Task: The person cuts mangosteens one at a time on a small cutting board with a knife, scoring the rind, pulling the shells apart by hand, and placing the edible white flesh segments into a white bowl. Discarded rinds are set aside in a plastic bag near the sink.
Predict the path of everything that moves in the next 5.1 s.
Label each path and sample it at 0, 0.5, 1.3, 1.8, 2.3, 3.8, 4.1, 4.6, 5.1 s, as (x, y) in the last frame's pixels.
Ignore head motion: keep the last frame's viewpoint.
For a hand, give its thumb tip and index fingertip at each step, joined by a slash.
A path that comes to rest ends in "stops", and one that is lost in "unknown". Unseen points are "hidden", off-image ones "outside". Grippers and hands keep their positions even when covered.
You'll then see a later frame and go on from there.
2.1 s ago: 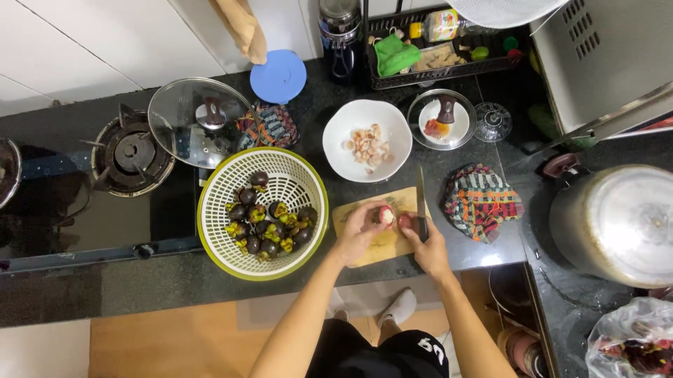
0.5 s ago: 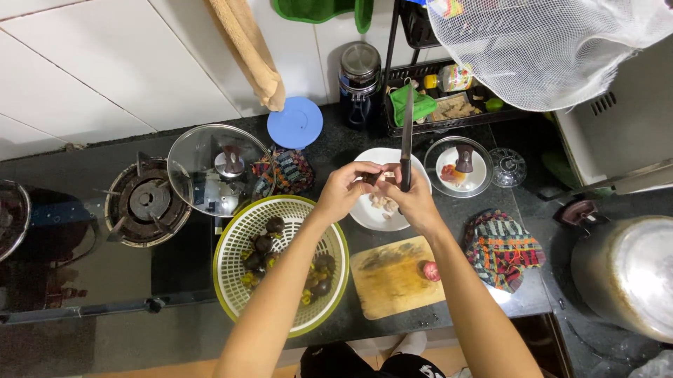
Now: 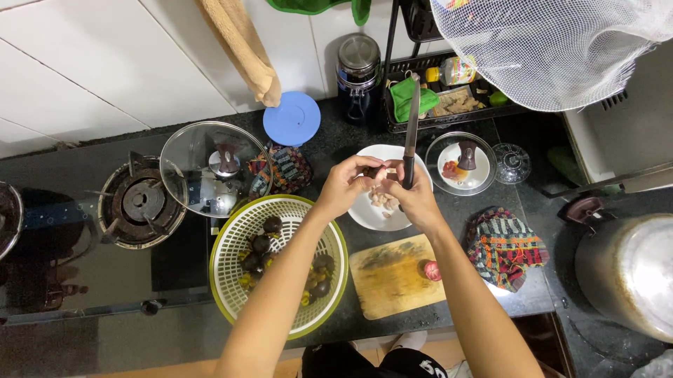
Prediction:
black-handled kitchen knife: (411, 134) (412, 137) (415, 133) (411, 134) (418, 133) (421, 130) (424, 128) (423, 126) (410, 148)
right hand: (385, 184)/(400, 178) (390, 179)/(400, 178) (387, 177)/(405, 176) (385, 179)/(405, 175) (396, 177)/(409, 172) (390, 168)/(403, 169) (392, 171)/(405, 168) (391, 173)/(405, 166) (399, 178)/(401, 166)

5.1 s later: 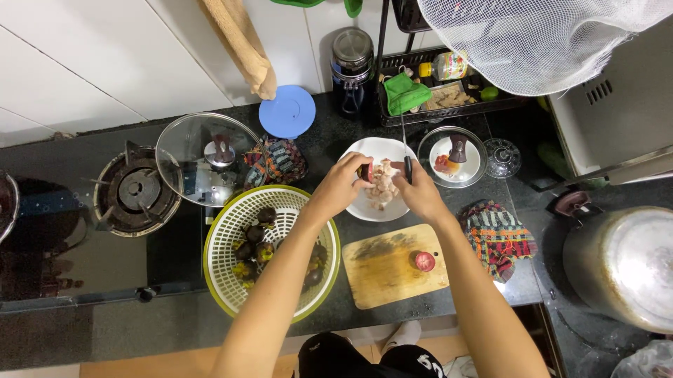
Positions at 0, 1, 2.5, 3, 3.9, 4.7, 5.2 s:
black-handled kitchen knife: (406, 147) (452, 236) outside (388, 286) (333, 230) (451, 277) (447, 297)
cut-open mangosteen half: (366, 172) (402, 259) hidden hidden hidden hidden hidden
red mangosteen rind cap: (423, 260) (438, 275) hidden hidden hidden hidden hidden
dark purple mangosteen: hidden hidden hidden hidden (274, 232) (410, 273) (427, 269)
left hand: (370, 185)/(372, 160) (406, 272)/(406, 248) outside/(609, 377) (325, 308)/(318, 296) (282, 239)/(269, 222) (404, 278)/(405, 265) (423, 278)/(422, 262)
right hand: (395, 177)/(397, 165) (425, 267)/(448, 263) outside (371, 322)/(385, 321) (323, 258)/(330, 260) (457, 304)/(444, 313) (453, 328)/(457, 328)

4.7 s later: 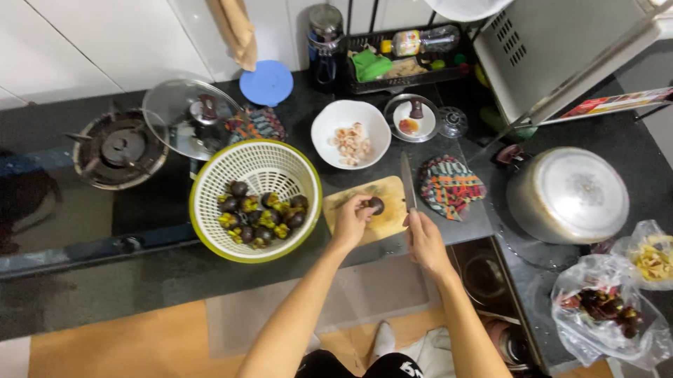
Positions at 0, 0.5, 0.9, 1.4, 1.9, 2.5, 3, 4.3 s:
black-handled kitchen knife: (409, 193) (409, 223) (407, 227) (403, 222) (395, 207) (399, 214) (402, 223) (401, 221)
dark purple mangosteen: (375, 206) (390, 204) stops
left hand: (371, 210)/(371, 200) (388, 213)/(386, 198) (387, 214)/(382, 197) (386, 212)/(386, 201) (380, 215)/(385, 204) (380, 215)/(385, 208) (378, 214)/(385, 208) (383, 208)/(384, 205)
right hand: (415, 215)/(405, 225) (415, 246)/(418, 250) (415, 249)/(419, 250) (410, 247)/(417, 248) (399, 226)/(406, 230) (403, 238)/(410, 242) (406, 245)/(412, 249) (406, 243)/(414, 251)

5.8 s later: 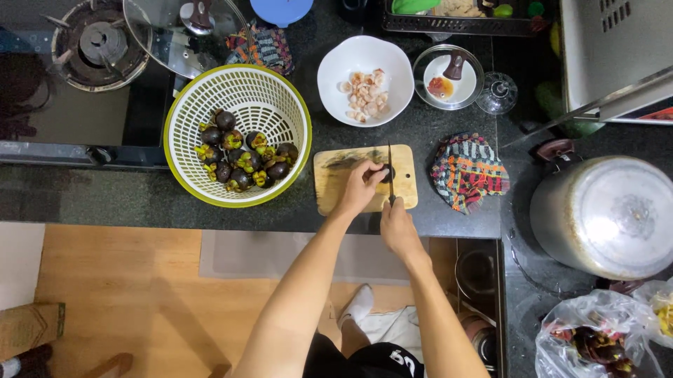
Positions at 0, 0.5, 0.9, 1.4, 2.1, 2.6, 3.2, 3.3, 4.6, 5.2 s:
black-handled kitchen knife: (391, 181) (392, 191) (392, 176) (390, 196) (389, 181) (388, 189) (387, 179) (388, 178) (390, 170) (391, 182)
left hand: (385, 173)/(380, 170) (384, 174)/(378, 177) (384, 169)/(377, 173) (384, 169)/(376, 175) (381, 164)/(381, 159) (381, 166)/(377, 171) (381, 166)/(376, 169) (380, 164)/(377, 167) (386, 157)/(382, 157) (387, 156)/(381, 160)
right hand: (386, 203)/(393, 209) (385, 217)/(391, 225) (386, 197)/(392, 203) (383, 217)/(388, 228) (385, 204)/(390, 209) (384, 213)/(389, 217) (386, 203)/(392, 211) (387, 200)/(393, 206) (381, 191)/(387, 195) (384, 207)/(389, 211)

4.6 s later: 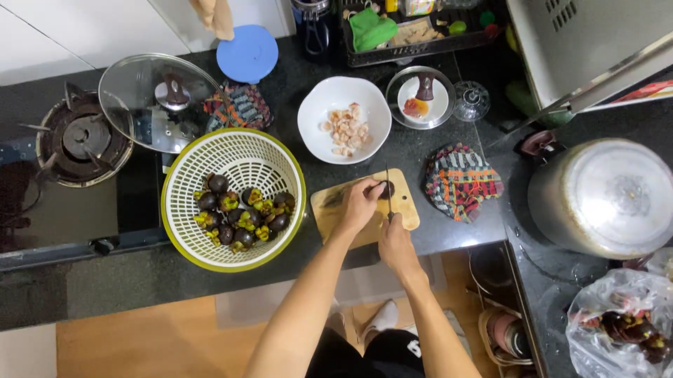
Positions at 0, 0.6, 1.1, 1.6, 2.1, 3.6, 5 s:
black-handled kitchen knife: (389, 197) (393, 209) (392, 201) (393, 205) (394, 222) (399, 212) (397, 215)
left hand: (382, 186)/(379, 186) (384, 185)/(378, 189) (383, 180)/(378, 186) (386, 194)/(384, 190) (385, 207)/(382, 196) (388, 200)/(389, 189) (385, 194)/(382, 193)
right hand: (385, 220)/(391, 222) (391, 235)/(397, 237) (388, 224)/(395, 228) (392, 231)/(398, 234) (391, 249)/(398, 252) (399, 240)/(406, 244) (397, 244)/(404, 248)

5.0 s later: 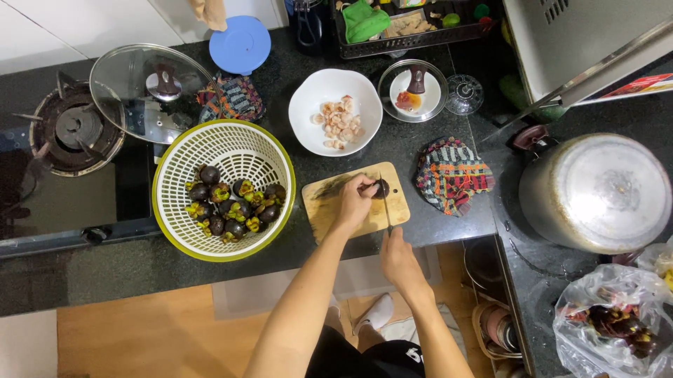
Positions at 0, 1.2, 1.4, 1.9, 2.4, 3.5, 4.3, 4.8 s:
black-handled kitchen knife: (386, 208) (385, 196) (384, 192) (385, 199) (385, 181) (385, 185) (427, 169) (384, 165)
dark purple mangosteen: (380, 189) (381, 184) (381, 184) (381, 184) (382, 183) (383, 184) (366, 193) (353, 184)
red mangosteen rind cap: hidden hidden hidden hidden hidden hidden (407, 178) (395, 185)
left hand: (376, 186)/(373, 186) (376, 177)/(370, 181) (376, 176)/(370, 181) (376, 174)/(369, 179) (376, 175)/(370, 179) (376, 174)/(369, 182) (357, 186)/(364, 183) (344, 179)/(353, 172)
right hand: (385, 236)/(393, 241) (380, 222)/(387, 224) (380, 213)/(387, 215) (379, 228)/(386, 227) (379, 204)/(387, 205) (381, 211)/(388, 212) (406, 192)/(417, 199) (354, 195)/(362, 179)

